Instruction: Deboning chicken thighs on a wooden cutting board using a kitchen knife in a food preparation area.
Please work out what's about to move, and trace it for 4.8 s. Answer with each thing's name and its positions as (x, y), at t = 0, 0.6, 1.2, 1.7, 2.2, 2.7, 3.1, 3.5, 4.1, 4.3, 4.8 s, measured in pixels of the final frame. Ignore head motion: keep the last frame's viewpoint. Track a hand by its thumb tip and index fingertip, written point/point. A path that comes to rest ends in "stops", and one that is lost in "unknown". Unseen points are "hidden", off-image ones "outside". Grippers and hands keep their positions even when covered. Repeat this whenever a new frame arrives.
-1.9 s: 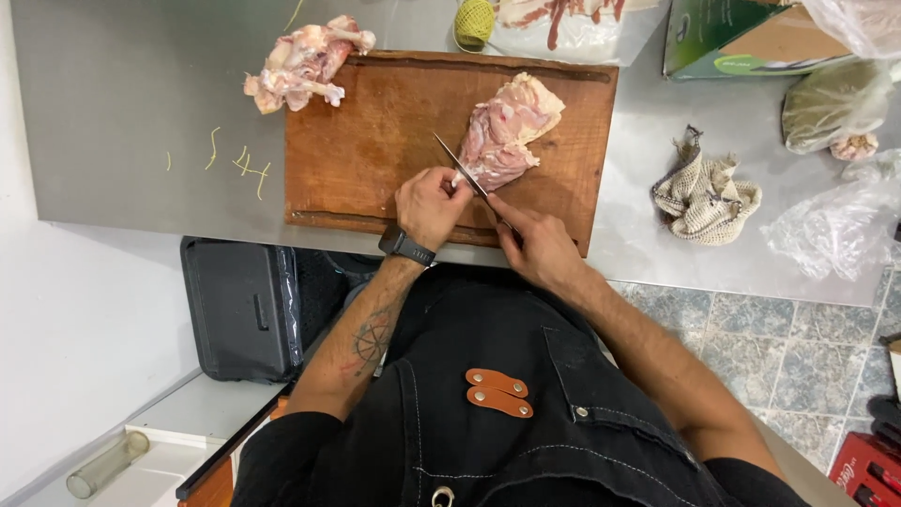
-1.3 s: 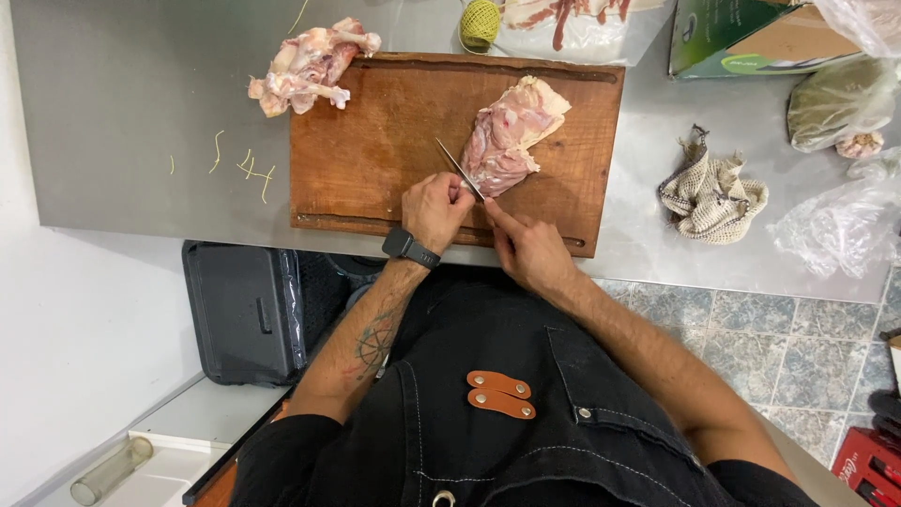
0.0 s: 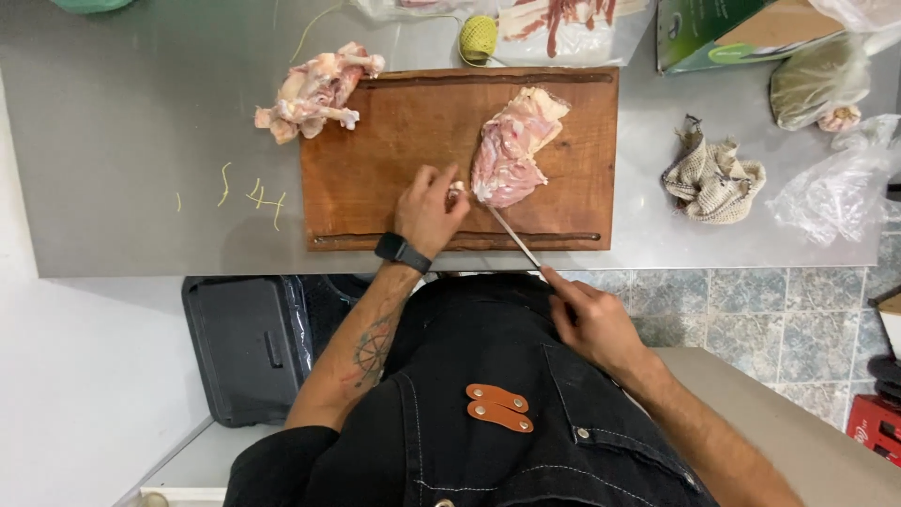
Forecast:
boneless chicken thigh: (515, 148) (515, 148) (515, 148) (515, 148) (519, 160) (500, 180) (483, 170) (476, 178) (522, 184) (511, 167) (521, 165)
thin boning knife with dark wooden handle: (538, 266) (592, 240) (617, 218) (621, 208) (653, 201) (658, 194) stops
small white chicken scrap: (458, 187) (448, 224) (446, 226) (394, 186) (337, 142) stops
left hand: (458, 192)/(454, 177) (448, 203)/(448, 198) (417, 196)/(440, 200) (352, 130)/(374, 113) (518, 146)/(549, 118) (491, 170)/(493, 154) (474, 190)/(467, 175) (477, 177)/(487, 159) (494, 163)/(504, 149) (493, 155)/(483, 144) (497, 173)/(489, 132)
right hand: (557, 304)/(539, 273) (599, 273)/(595, 245) (624, 247)/(625, 217) (629, 242)/(629, 208) (645, 223)/(655, 198) (596, 213)/(610, 190) (512, 205)/(516, 204) (498, 209)/(494, 209) (560, 151)/(552, 131) (541, 148)/(543, 137) (550, 163)/(555, 134)

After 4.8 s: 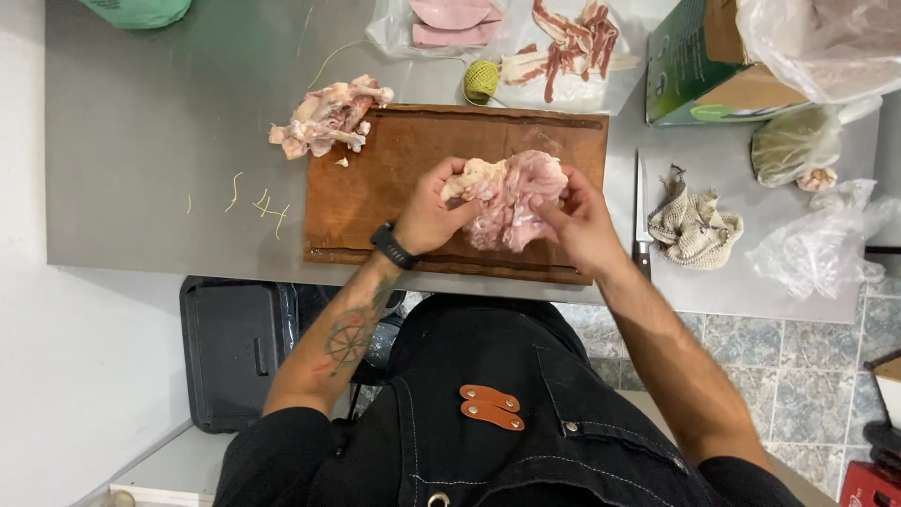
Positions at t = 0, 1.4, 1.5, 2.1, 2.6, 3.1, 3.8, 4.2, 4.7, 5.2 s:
large white-handled knife: hidden hidden hidden (382, 361) (378, 358) (361, 387) outside (351, 462) (375, 411) (568, 350)
beige woven cloth: (695, 225) (586, 271) (546, 301) (521, 441) (523, 458) (463, 443) (332, 411) (298, 396) (355, 334) (297, 369)
left hand: (483, 203)/(478, 165) (571, 323)/(554, 297) (511, 343)/(501, 329) (485, 464)/(479, 461) (491, 463)/(502, 482) outside (281, 487)/(298, 471) (239, 467)/(261, 448) (344, 382)/(367, 391) (268, 400)/(284, 403)
right hand: (533, 197)/(540, 171) (585, 352)/(581, 336) (527, 388)/(527, 375) (408, 371)/(413, 356) (388, 357)/(400, 353) (400, 371)/(414, 376) (351, 482)/(351, 456) (409, 447)/(407, 422) (408, 428)/(420, 401) (602, 366)/(592, 355)

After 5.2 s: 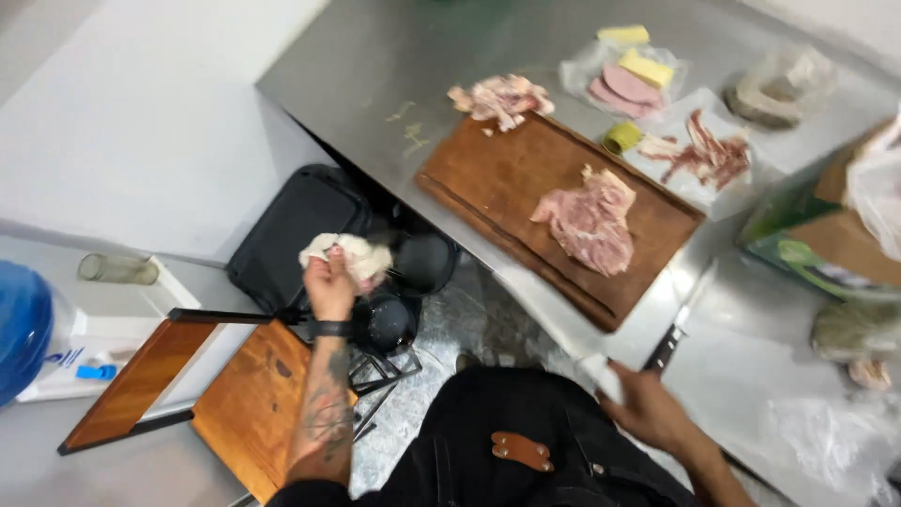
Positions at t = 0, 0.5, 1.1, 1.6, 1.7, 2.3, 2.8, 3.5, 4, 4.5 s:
boneless chicken thigh: (590, 220) (590, 220) (591, 221) (571, 236) (568, 236) (608, 195) (561, 206) (563, 198) (582, 201) (581, 188)
large white-handled knife: (580, 352) (746, 349) (755, 356) (681, 337) (672, 340) (709, 310) (628, 257) (600, 236) (616, 239) (617, 234)
beige woven cloth: (349, 259) (491, 289) (762, 374) stops
left hand: (332, 246)/(338, 258) (574, 317)/(567, 321) (601, 193)/(618, 182) (562, 231)/(585, 219) (567, 230)/(578, 222) (587, 180)/(572, 172) (502, 217)/(507, 201) (524, 201)/(526, 184) (575, 193)/(575, 183) (554, 213)/(558, 173)
right hand: (598, 389)/(594, 377) (679, 382)/(686, 366) (733, 389)/(749, 392) (650, 362)/(661, 376) (641, 362)/(652, 376) (672, 332)/(683, 346) (623, 280)/(625, 277) (597, 252)/(601, 254) (604, 258)/(605, 260) (602, 251)/(609, 249)

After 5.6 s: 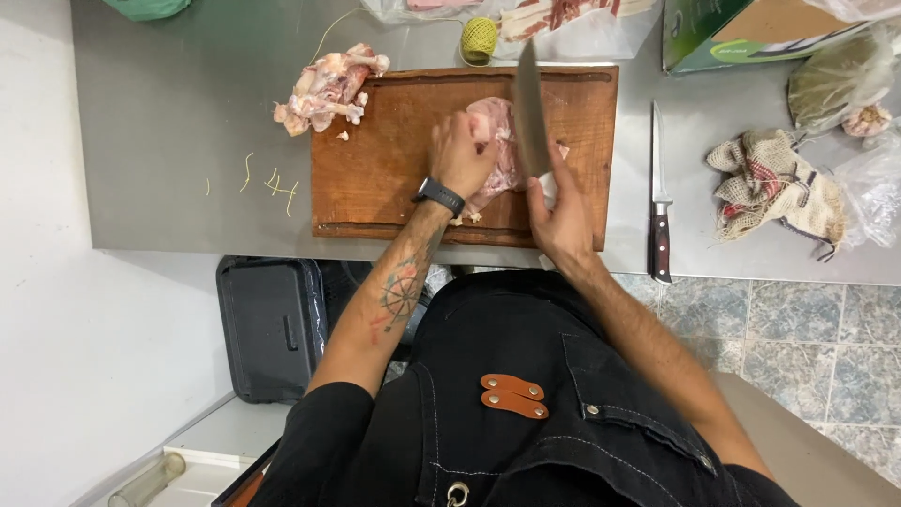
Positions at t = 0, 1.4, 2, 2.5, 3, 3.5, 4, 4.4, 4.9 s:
boneless chicken thigh: (496, 148) (514, 151) (509, 156) (494, 169) (482, 165) (489, 159) (467, 158) (482, 156) (479, 154)
large white-handled knife: (536, 152) (500, 175) (508, 227) (489, 248) (501, 259) (467, 213) (466, 173) (463, 195) (493, 261)
left hand: (495, 147)/(478, 135) (487, 158)/(459, 110) (486, 161)/(459, 113) (453, 145)/(463, 114) (433, 158)/(437, 153) (444, 163)/(445, 149) (435, 174)/(430, 160) (448, 192)/(445, 187) (432, 197)/(435, 189)
right hand: (529, 184)/(543, 139) (507, 203)/(508, 164) (514, 247)/(515, 206) (503, 296)/(498, 255) (506, 299)/(513, 254) (467, 240)/(469, 198) (464, 211)/(470, 162) (466, 224)/(470, 183) (506, 294)/(504, 251)

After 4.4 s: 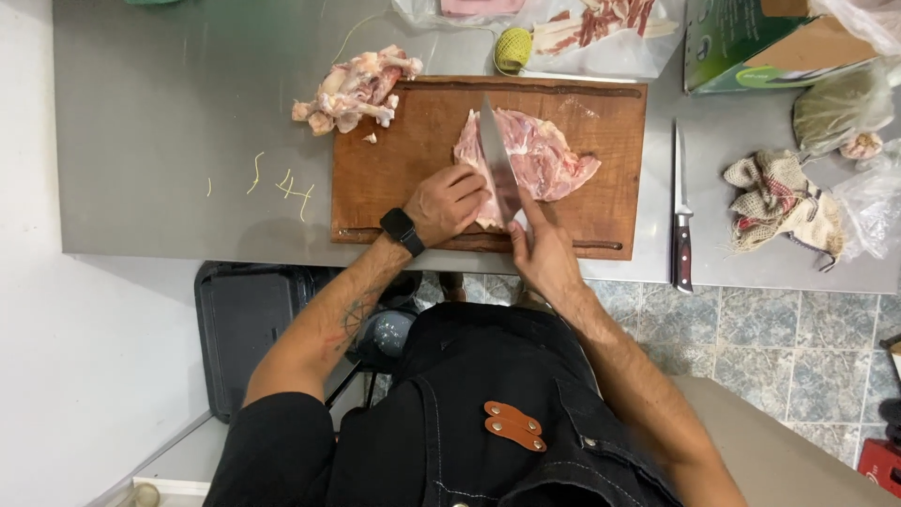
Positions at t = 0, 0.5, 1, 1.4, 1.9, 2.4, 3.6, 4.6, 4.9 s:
boneless chicken thigh: (521, 162) (520, 159) (519, 165) (521, 182) (507, 188) (496, 184) (532, 161) (521, 161) (524, 162)
large white-handled knife: (508, 200) (539, 268) (605, 278) (645, 274) (689, 270) (701, 257) (602, 184) (579, 190) (576, 178)
left hand: (485, 197)/(480, 192) (470, 201)/(471, 194) (488, 249)/(487, 204) (548, 158)/(576, 130) (524, 193)/(529, 175) (514, 186)/(519, 179) (495, 186)/(473, 174) (445, 145)/(446, 140) (479, 141)/(480, 124)
right hand: (511, 229)/(515, 189) (554, 301)/(550, 257) (609, 315)/(621, 279) (641, 311)/(661, 278) (676, 302)/(704, 272) (686, 290)/(714, 257) (615, 206)/(604, 167) (593, 214)/(587, 176) (583, 201)/(575, 164)

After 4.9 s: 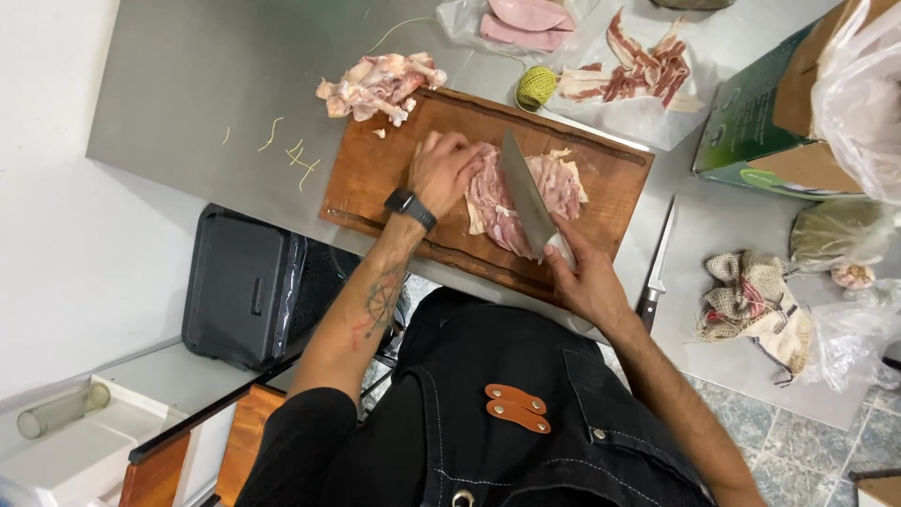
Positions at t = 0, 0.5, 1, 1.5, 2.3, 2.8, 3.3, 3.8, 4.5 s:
large white-handled knife: (543, 228) (546, 224) (519, 219) (521, 230) (511, 216) (513, 226) (511, 244) (494, 278) (568, 276)
left hand: (475, 165)/(481, 150) (463, 160)/(468, 151) (487, 176)/(467, 137) (488, 170)/(469, 129) (455, 171)/(445, 146) (466, 167)/(467, 164) (449, 160)/(452, 156) (421, 163)/(433, 151) (509, 280)/(513, 236)
right hand: (543, 252)/(547, 214) (550, 247)/(552, 211) (519, 240)/(522, 204) (526, 251)/(524, 217) (513, 234)/(510, 201) (518, 247)/(517, 215) (515, 278)/(518, 239) (511, 333)/(500, 291) (563, 306)/(578, 291)

